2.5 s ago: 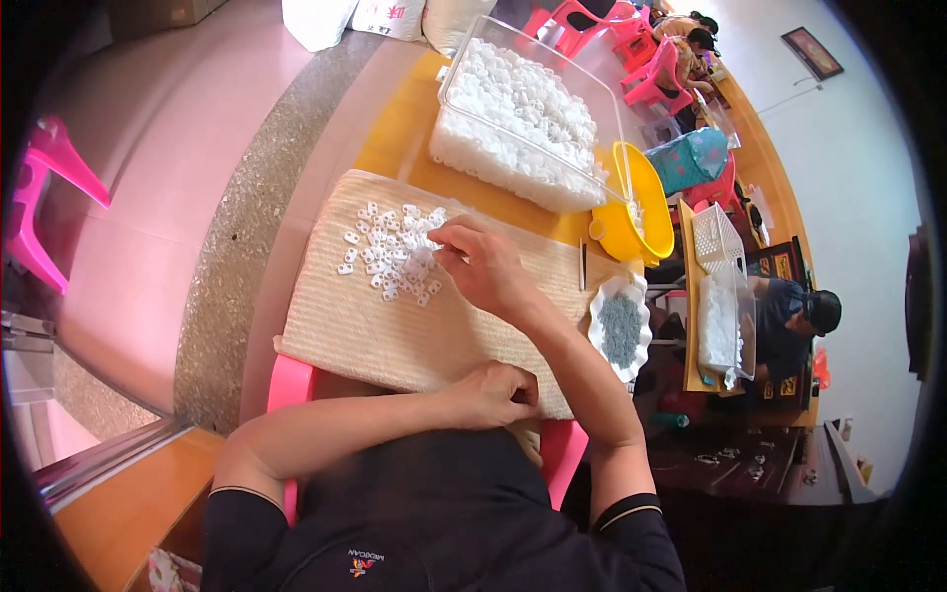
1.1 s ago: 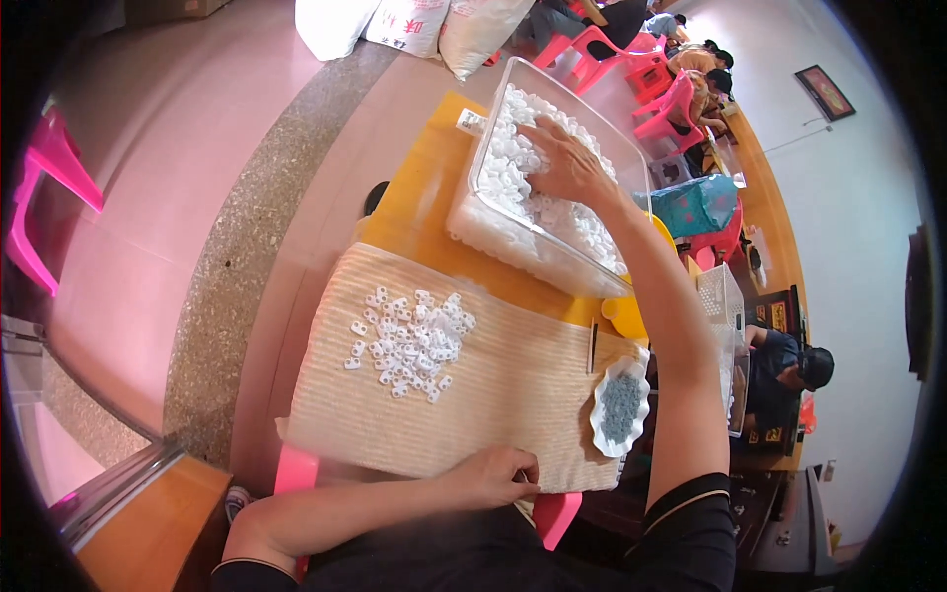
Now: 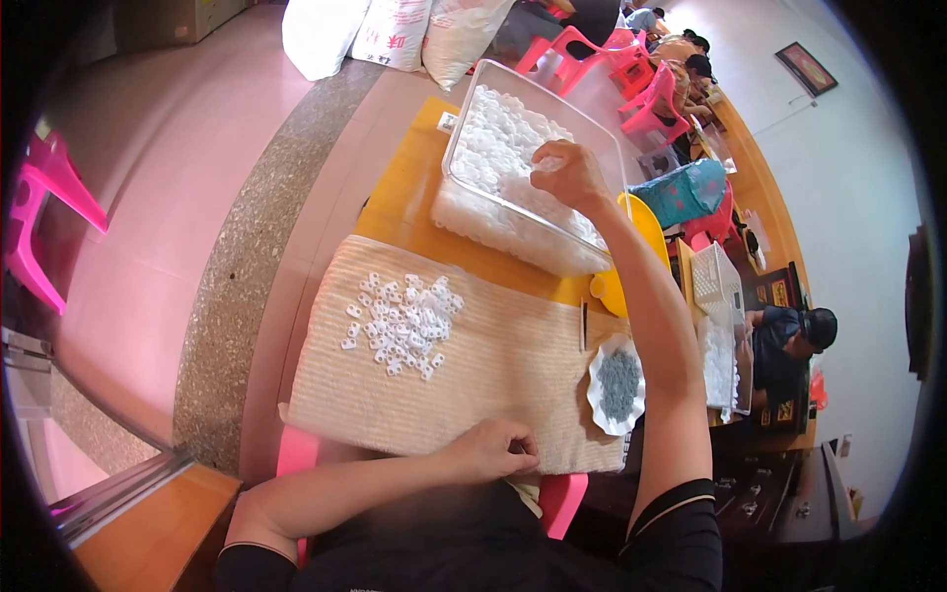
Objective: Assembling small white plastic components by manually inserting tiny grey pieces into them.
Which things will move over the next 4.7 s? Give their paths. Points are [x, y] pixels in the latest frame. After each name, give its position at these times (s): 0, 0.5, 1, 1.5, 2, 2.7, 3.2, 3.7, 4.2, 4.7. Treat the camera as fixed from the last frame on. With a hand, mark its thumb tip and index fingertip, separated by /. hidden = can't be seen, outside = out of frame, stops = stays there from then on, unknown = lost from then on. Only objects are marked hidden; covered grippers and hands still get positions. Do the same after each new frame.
handful of white plastic pieces: [545, 166] [596, 194] [513, 338] [510, 339] [509, 347] stops
left hand: [532, 464]/[529, 454] [533, 452]/[528, 447] [535, 450]/[528, 447] [536, 445]/[529, 444] [534, 454]/[527, 450] [530, 494]/[530, 484] [530, 486]/[528, 478] [529, 485]/[526, 479] [528, 478]/[527, 474] [534, 462]/[532, 459]
right hand: [538, 176]/[537, 162] [582, 204]/[583, 187] [508, 351]/[504, 337] [508, 358]/[505, 336] [521, 364]/[521, 343] [466, 410]/[464, 398] [528, 398]/[537, 376] [533, 391]/[542, 379] [523, 382]/[529, 369] [537, 378]/[538, 369]

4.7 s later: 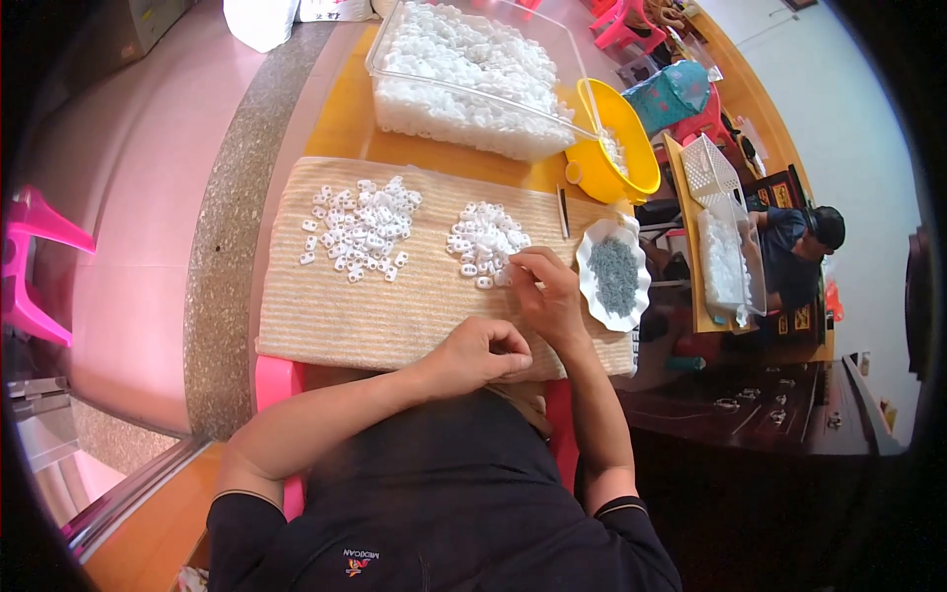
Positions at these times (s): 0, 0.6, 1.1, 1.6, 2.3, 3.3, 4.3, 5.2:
small white plastic insert: hidden hidden [505, 315] [505, 314] [507, 317] hidden hidden [515, 332]
left hand: [527, 364]/[525, 362] [504, 308]/[514, 305] [501, 308]/[504, 308] [501, 312]/[503, 304] [503, 317]/[505, 309] [513, 334]/[516, 330] [512, 327]/[513, 330] [510, 326]/[512, 323]
right hand: [516, 270]/[516, 259] [516, 311]/[519, 303] [508, 323]/[511, 307] [508, 321]/[509, 310] [583, 332]/[590, 321] [603, 332]/[611, 317] [604, 330]/[609, 325] [519, 335]/[517, 329]

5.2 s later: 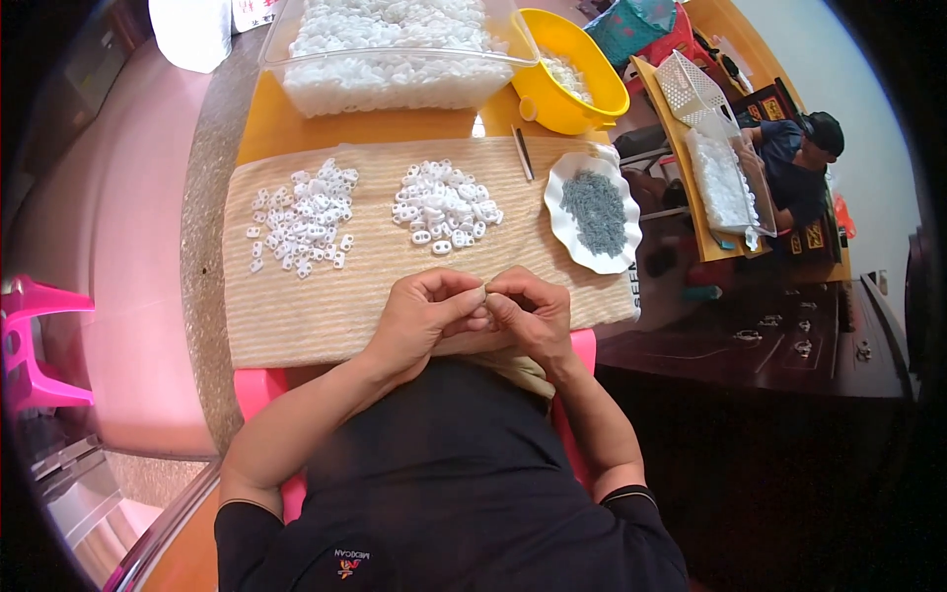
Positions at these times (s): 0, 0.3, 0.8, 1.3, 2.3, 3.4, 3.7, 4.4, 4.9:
small white plastic insert: [485, 296] [485, 292] [483, 289] [481, 290] [478, 290] [478, 286] [472, 281] [433, 241] [419, 233]
left hand: [476, 291]/[479, 286] [475, 293]/[479, 287] [473, 290]/[479, 283] [473, 293]/[478, 283] [475, 297]/[478, 286] [472, 289]/[476, 281] [465, 286]/[469, 274] [420, 248]/[423, 233] [412, 237]/[413, 225]
right hand: [491, 298]/[488, 291] [490, 297]/[487, 293] [491, 295]/[486, 290] [493, 292]/[488, 287] [489, 293]/[484, 294] [489, 293]/[483, 284] [488, 291]/[483, 279] [453, 263]/[450, 247] [455, 265]/[455, 244]

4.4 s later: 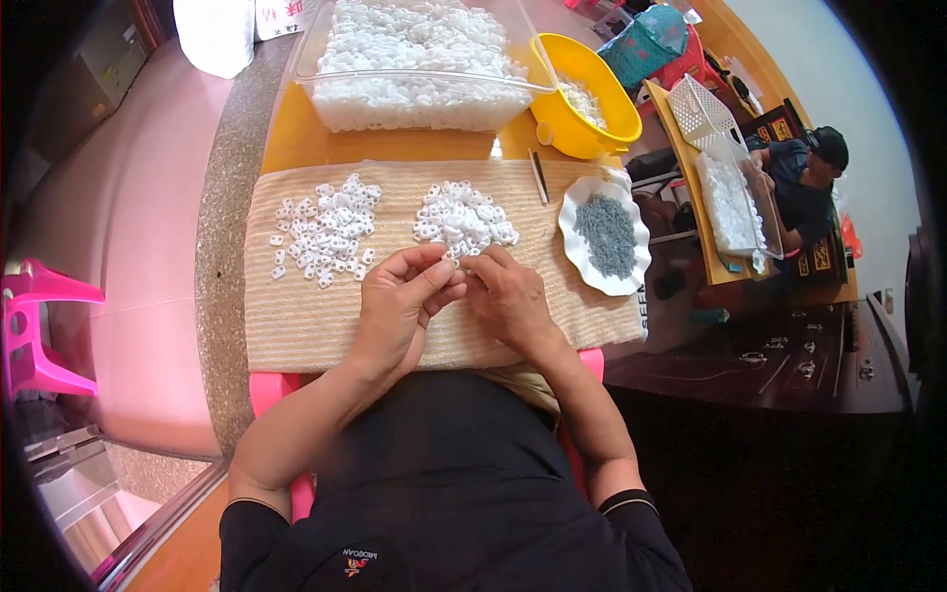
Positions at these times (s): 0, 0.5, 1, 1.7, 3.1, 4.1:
white two-hole plastic shell: [460, 266] [461, 268] [460, 271] [460, 275] [481, 270] [473, 273]

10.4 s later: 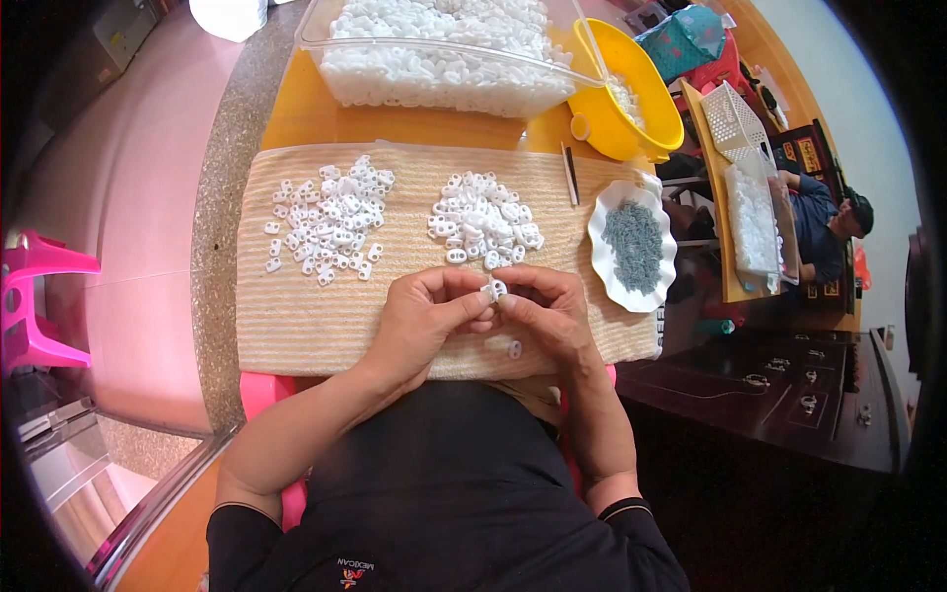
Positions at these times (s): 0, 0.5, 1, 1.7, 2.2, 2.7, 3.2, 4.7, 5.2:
white two-hole plastic shell: [497, 290] [499, 295] [498, 300] [502, 301] [501, 313] [490, 288] [485, 292] hidden hidden
left hand: [484, 296]/[489, 288] [487, 298]/[488, 292] [486, 303]/[489, 297] [489, 304]/[488, 295] [494, 312]/[486, 308] [481, 287]/[478, 281] [485, 299]/[484, 291] stops
right hand: [504, 299]/[493, 277] [504, 306]/[495, 282] [505, 314]/[496, 287] [505, 314]/[495, 287] [502, 329]/[490, 295] [495, 303]/[490, 271] [486, 309]/[493, 278] stops

